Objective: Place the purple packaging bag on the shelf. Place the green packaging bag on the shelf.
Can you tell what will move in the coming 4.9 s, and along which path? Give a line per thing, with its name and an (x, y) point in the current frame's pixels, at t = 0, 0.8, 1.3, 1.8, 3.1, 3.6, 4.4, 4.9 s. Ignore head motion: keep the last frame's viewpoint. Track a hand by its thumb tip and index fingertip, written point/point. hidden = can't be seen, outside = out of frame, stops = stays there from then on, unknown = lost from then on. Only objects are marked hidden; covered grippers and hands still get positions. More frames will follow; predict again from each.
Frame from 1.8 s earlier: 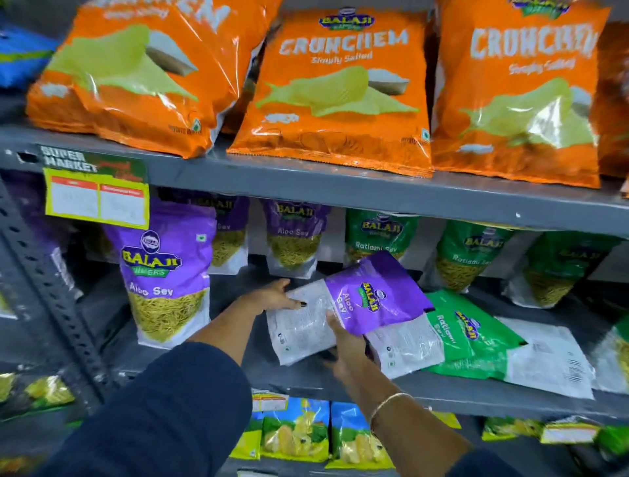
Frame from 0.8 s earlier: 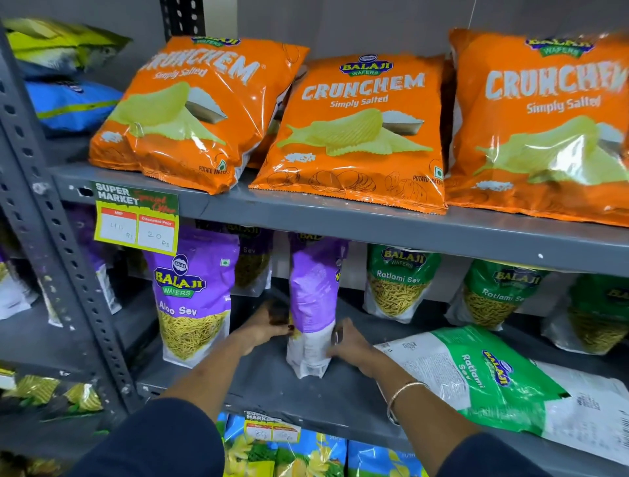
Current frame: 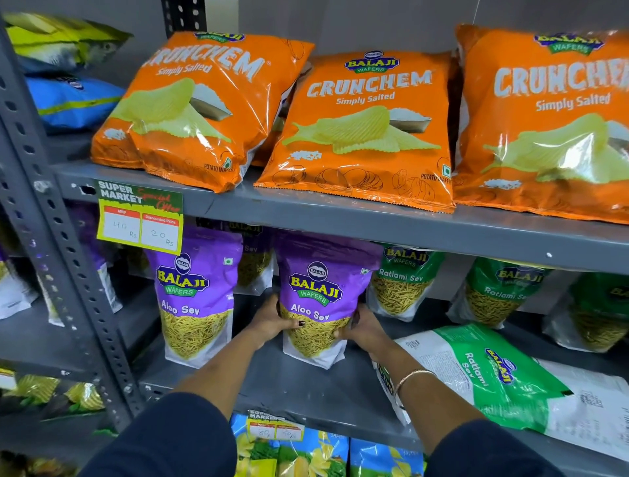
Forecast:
green Ratlami Sev pouch: (470, 376) (458, 375) (444, 337) (416, 340) (414, 344) (421, 345) (430, 345) (430, 345)
green Ratlami Sev pouch: (585, 408) (585, 408) (585, 408) (585, 408) (585, 408) (585, 408) (590, 409) (579, 358)
left hand: (302, 329)/(288, 300) (415, 356)/(389, 331) (419, 392)/(377, 340) (368, 401)/(370, 357) (395, 386)/(363, 330) (399, 404)/(376, 390) (537, 396)/(508, 408) (552, 376)/(515, 345)
right hand: (334, 341)/(343, 312) (444, 377)/(439, 395) (436, 392)/(454, 375) (438, 407)/(452, 355) (438, 404)/(437, 360) (451, 398)/(455, 358) (567, 381)/(606, 389) (581, 393)/(567, 356)

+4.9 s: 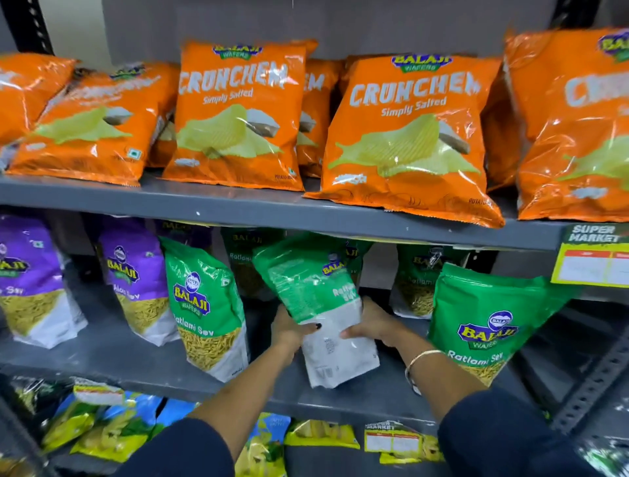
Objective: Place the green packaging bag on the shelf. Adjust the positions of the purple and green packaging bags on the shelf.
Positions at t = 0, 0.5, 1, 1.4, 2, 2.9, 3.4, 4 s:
green Ratlami Sev pouch: (204, 308) (204, 308) (204, 308) (204, 308) (204, 308) (204, 308) (218, 303) (219, 300)
green Ratlami Sev pouch: (319, 307) (329, 304) (355, 304) (362, 301) (337, 314) stops
left hand: (319, 328)/(304, 305) (306, 330)/(302, 318) (345, 334)/(327, 298) (344, 333)/(335, 299) (325, 352)/(308, 315) (185, 362)/(181, 364) (219, 351)/(205, 321) (130, 321)/(125, 290)
right hand: (342, 341)/(344, 312) (348, 332)/(362, 324) (357, 344)/(373, 322) (365, 337)/(378, 309) (335, 351)/(351, 325) (228, 363)/(253, 345) (239, 349)/(261, 347) (147, 323)/(176, 310)

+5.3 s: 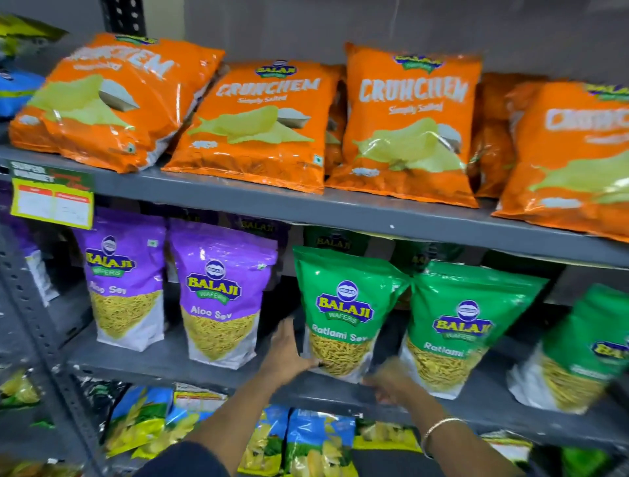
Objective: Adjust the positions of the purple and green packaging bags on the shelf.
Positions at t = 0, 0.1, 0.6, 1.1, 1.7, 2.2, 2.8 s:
green Ratlami Sev pouch: (344, 313) (343, 312) (330, 313) stops
left hand: (320, 361)/(295, 319) (328, 360)/(305, 320) (318, 357)/(297, 322) (363, 394)/(337, 351) (441, 376)/(408, 342) (439, 377)/(408, 340) (322, 360)/(298, 331)
right hand: (359, 381)/(368, 378) (354, 367)/(362, 353) (338, 359)/(347, 338) (412, 409)/(418, 416) (476, 374)/(461, 340) (468, 372)/(463, 348) (351, 356)/(365, 327)

